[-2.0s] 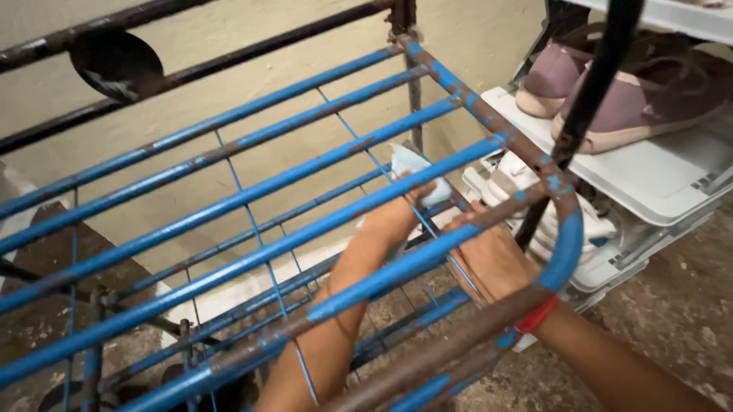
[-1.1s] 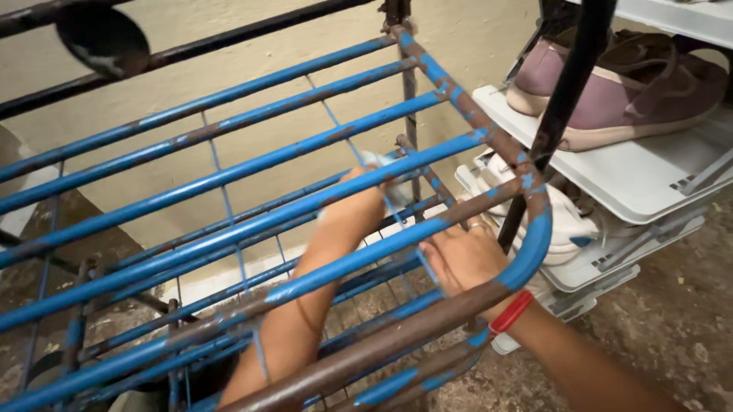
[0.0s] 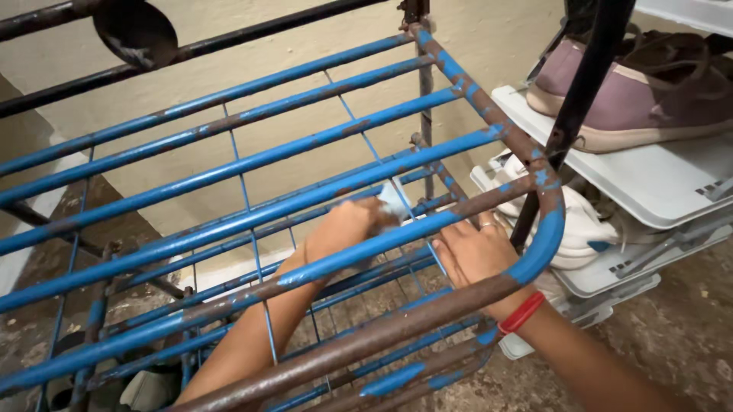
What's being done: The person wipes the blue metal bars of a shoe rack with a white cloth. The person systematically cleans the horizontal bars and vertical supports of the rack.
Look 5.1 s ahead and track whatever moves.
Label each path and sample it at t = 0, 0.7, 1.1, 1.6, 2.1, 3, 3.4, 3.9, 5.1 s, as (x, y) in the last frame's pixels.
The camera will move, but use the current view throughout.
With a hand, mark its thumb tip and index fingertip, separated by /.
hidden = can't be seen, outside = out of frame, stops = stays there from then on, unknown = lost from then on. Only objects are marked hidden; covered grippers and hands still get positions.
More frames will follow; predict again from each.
pale blue-white cloth: (392, 201) (403, 175) (383, 183) (395, 191) (417, 189) (381, 173) (393, 179) (421, 185) (428, 167)
left hand: (386, 227)/(399, 214) (405, 188)/(410, 181) (385, 190)/(393, 178) (410, 226)/(425, 215) (422, 220)/(434, 209) (386, 187)/(389, 190) (400, 189)/(405, 177) (431, 210)/(446, 200) (427, 175)/(432, 164)

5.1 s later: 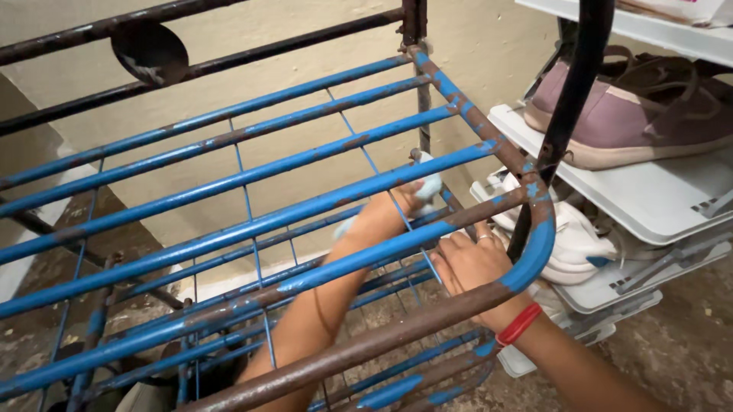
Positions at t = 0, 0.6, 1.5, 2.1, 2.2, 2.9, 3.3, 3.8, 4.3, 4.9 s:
pale blue-white cloth: (425, 187) (392, 235) (395, 187) (407, 177) (390, 191) (350, 217) (292, 252) (358, 225) (375, 222) (375, 220)
left hand: (424, 194)/(429, 184) (389, 211)/(376, 210) (358, 300)/(290, 262) (331, 317)/(273, 289) (331, 316)/(273, 288) (331, 315)/(276, 286) stops
right hand: (438, 257)/(446, 253) (392, 304)/(402, 211) (389, 201)/(390, 193) (399, 196)/(410, 185) (379, 208)/(394, 192) (344, 225)/(340, 200) (300, 238)/(283, 244) (354, 206)/(346, 204) (365, 213)/(354, 198) (368, 212)/(362, 200)

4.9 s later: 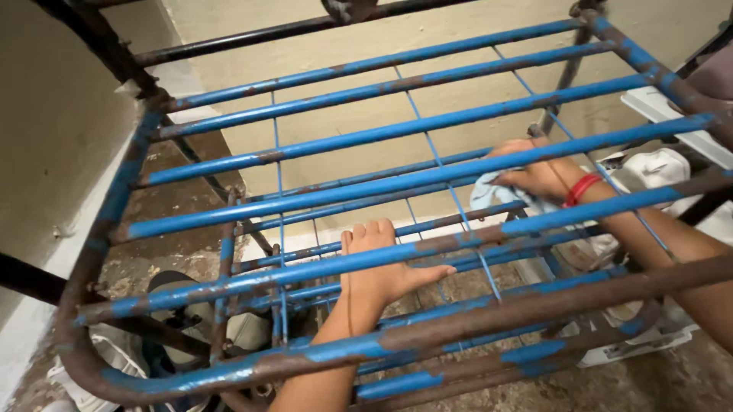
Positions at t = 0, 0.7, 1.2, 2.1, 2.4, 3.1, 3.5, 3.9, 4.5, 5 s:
pale blue-white cloth: (493, 192) (494, 191) (445, 199) (490, 188) (415, 199) (428, 243) (511, 225) (467, 234) (423, 238) (481, 225)
right hand: (487, 182)/(481, 169) (485, 186)/(474, 171) (447, 188)/(438, 177) (486, 180)/(480, 164) (416, 195)/(410, 182) (429, 241)/(407, 219) (496, 224)/(484, 197) (456, 232)/(451, 215) (420, 234)/(409, 216) (472, 223)/(460, 198)

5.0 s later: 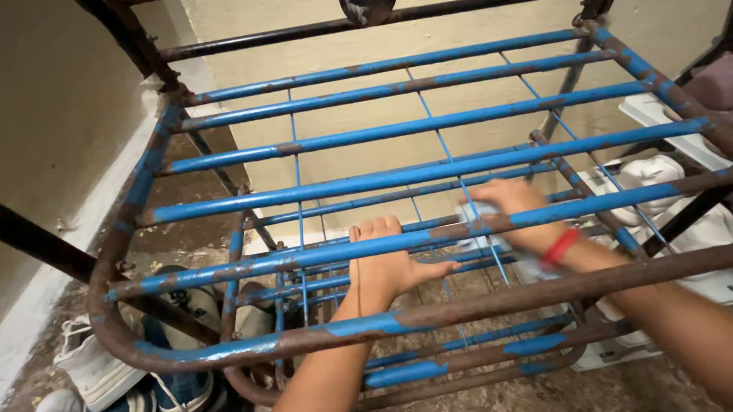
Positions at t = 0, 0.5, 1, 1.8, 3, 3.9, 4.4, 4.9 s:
pale blue-white cloth: (483, 227) (525, 222) (446, 204) (439, 205) (500, 194) (503, 186) (345, 201) (358, 224)
left hand: (456, 272)/(392, 234) (458, 272)/(394, 236) (457, 271)/(394, 234) (457, 271)/(394, 231) (456, 271)/(394, 236) (452, 278)/(392, 232) (368, 286)/(295, 229) (359, 294)/(296, 262)
right hand: (474, 225)/(463, 200) (504, 215)/(489, 195) (461, 206)/(440, 194) (447, 207)/(431, 195) (520, 186)/(502, 174) (509, 171)/(496, 163) (314, 225)/(298, 220) (359, 217)/(340, 214)

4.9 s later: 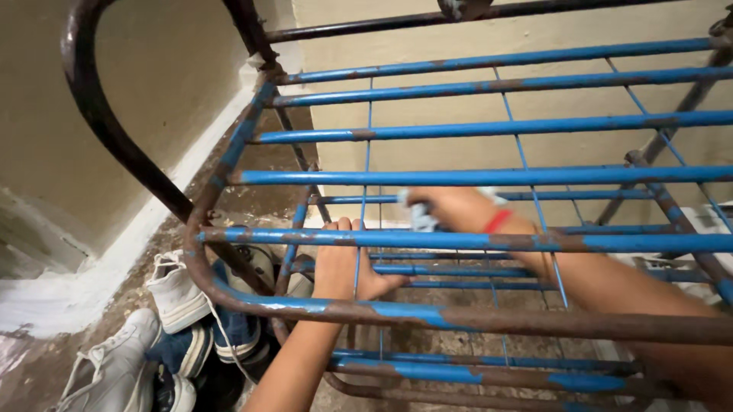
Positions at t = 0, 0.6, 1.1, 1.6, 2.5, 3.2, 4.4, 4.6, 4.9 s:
pale blue-white cloth: (426, 213) (465, 204) (414, 208) (402, 205) (421, 209) (469, 238) (407, 238) (480, 238) (375, 205)
left hand: (416, 279)/(362, 236) (408, 271)/(369, 228) (407, 267)/(365, 214) (405, 270)/(364, 209) (401, 270)/(367, 221) (405, 275)/(363, 227) (402, 269)/(364, 224) stops
right hand: (428, 206)/(410, 200) (472, 199)/(450, 195) (409, 198)/(405, 197) (379, 210)/(369, 204) (421, 205)/(410, 195) (455, 227)/(439, 227) (413, 217)/(408, 219) (481, 219)/(466, 215) (385, 210)/(370, 203)

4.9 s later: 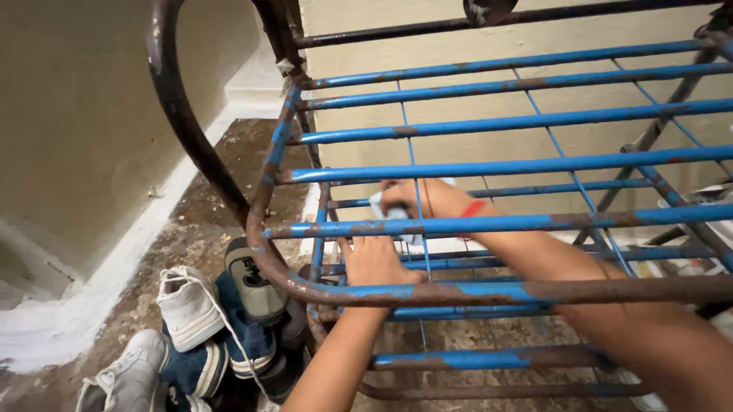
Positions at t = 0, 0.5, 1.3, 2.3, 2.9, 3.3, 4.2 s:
pale blue-white cloth: (396, 211) (476, 194) (475, 196) (410, 235) (406, 205) (428, 225) (452, 220)
right hand: (405, 215)/(391, 209) (470, 190)/(458, 185) (479, 202)/(460, 194) (402, 221)/(395, 215) (422, 207)/(416, 201) (427, 214)/(420, 209) (455, 216)/(442, 208)

